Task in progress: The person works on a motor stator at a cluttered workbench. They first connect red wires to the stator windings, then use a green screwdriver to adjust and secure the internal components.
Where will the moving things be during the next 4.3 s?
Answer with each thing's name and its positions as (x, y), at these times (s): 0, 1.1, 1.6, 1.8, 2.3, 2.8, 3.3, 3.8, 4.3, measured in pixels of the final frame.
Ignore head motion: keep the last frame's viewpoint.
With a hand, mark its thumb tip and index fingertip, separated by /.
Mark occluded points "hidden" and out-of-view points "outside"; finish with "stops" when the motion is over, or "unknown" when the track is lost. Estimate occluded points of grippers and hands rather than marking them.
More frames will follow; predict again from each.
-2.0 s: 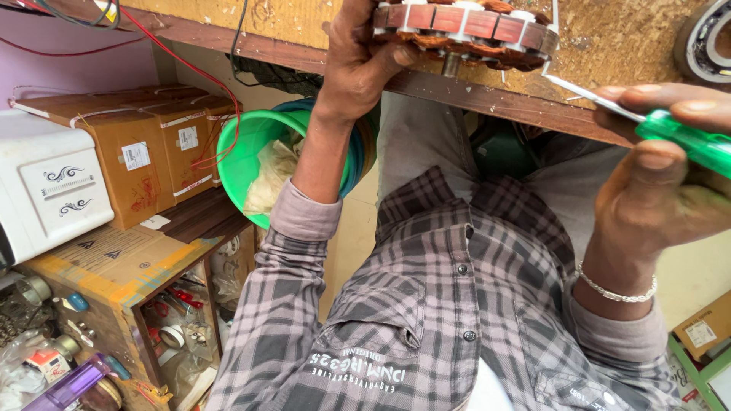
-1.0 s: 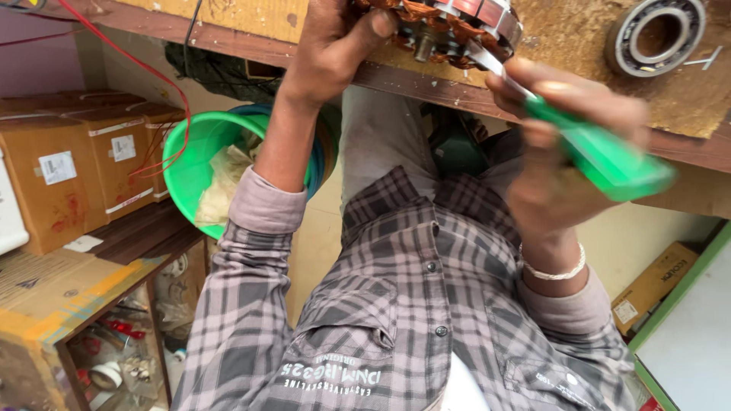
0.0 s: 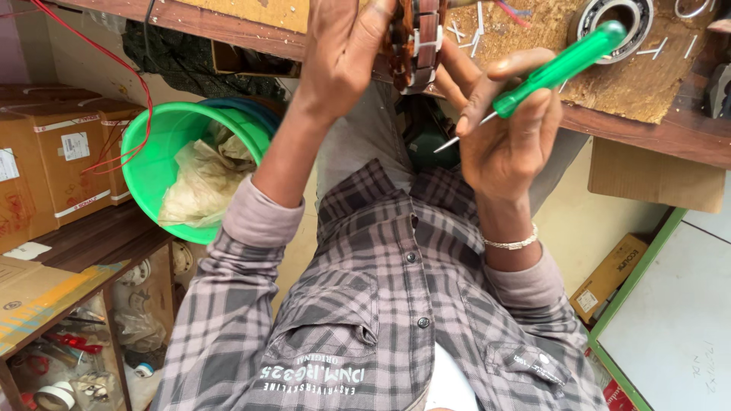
copper-wound motor stator with shaft: (418, 34) hidden hidden hidden outside outside outside outside outside
green-handled screwdriver: (528, 89) (635, 130) (694, 30) (713, 11) outside (660, 15) (684, 13) (640, 20) (583, 66)
right hand: (550, 95)/(500, 74) (620, 149)/(676, 104) (649, 40)/outside (664, 18)/outside outside (620, 22)/outside (679, 31)/outside (633, 33)/outside (569, 57)/(591, 11)

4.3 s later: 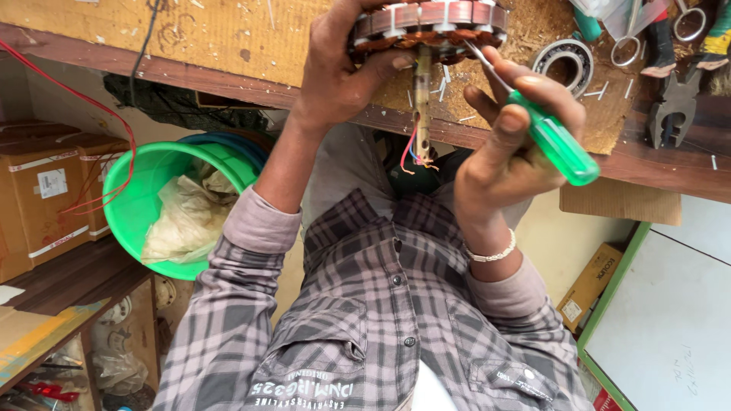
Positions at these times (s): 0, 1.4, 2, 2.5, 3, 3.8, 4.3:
copper-wound motor stator with shaft: (427, 25) (422, 53) (414, 40) (408, 29) (413, 37) (408, 37) (401, 38)
green-handled screwdriver: (531, 114) (567, 73) (499, 82) (494, 86) (547, 90) (563, 88) (569, 78)
left hand: (411, 58)/(394, 1) (422, 62)/(403, 45) unknown
right hand: (517, 109)/(534, 68) (535, 76)/(535, 61) (467, 58)/(494, 55) (472, 75)/(496, 39) (537, 101)/(539, 63) (547, 87)/(550, 52) (560, 86)/(556, 56)

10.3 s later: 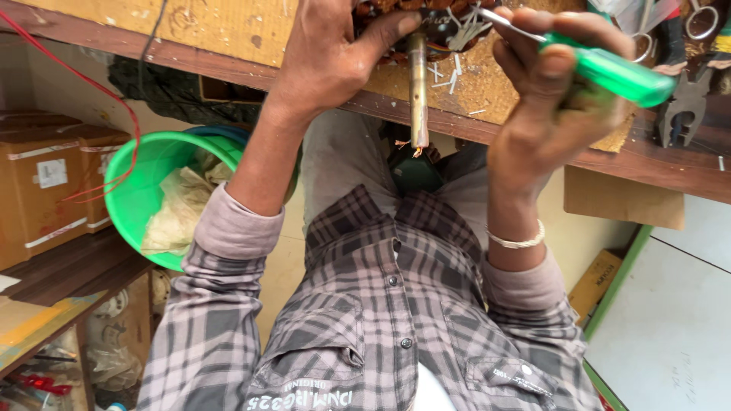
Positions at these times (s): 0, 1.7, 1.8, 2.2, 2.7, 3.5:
copper-wound motor stator with shaft: (418, 16) (408, 2) (407, 3) (420, 9) (417, 12) (433, 4)
green-handled screwdriver: (571, 55) (556, 54) (585, 60) (573, 77) (549, 74) (536, 79)
left hand: (412, 17)/outside (399, 16)/outside (401, 18)/outside (409, 26)/outside (407, 34)/outside (416, 37)/outside
right hand: (559, 55)/(566, 18) (548, 61)/(552, 18) (582, 69)/(583, 29) (563, 90)/(572, 42) (524, 77)/(541, 30) (498, 63)/(504, 29)

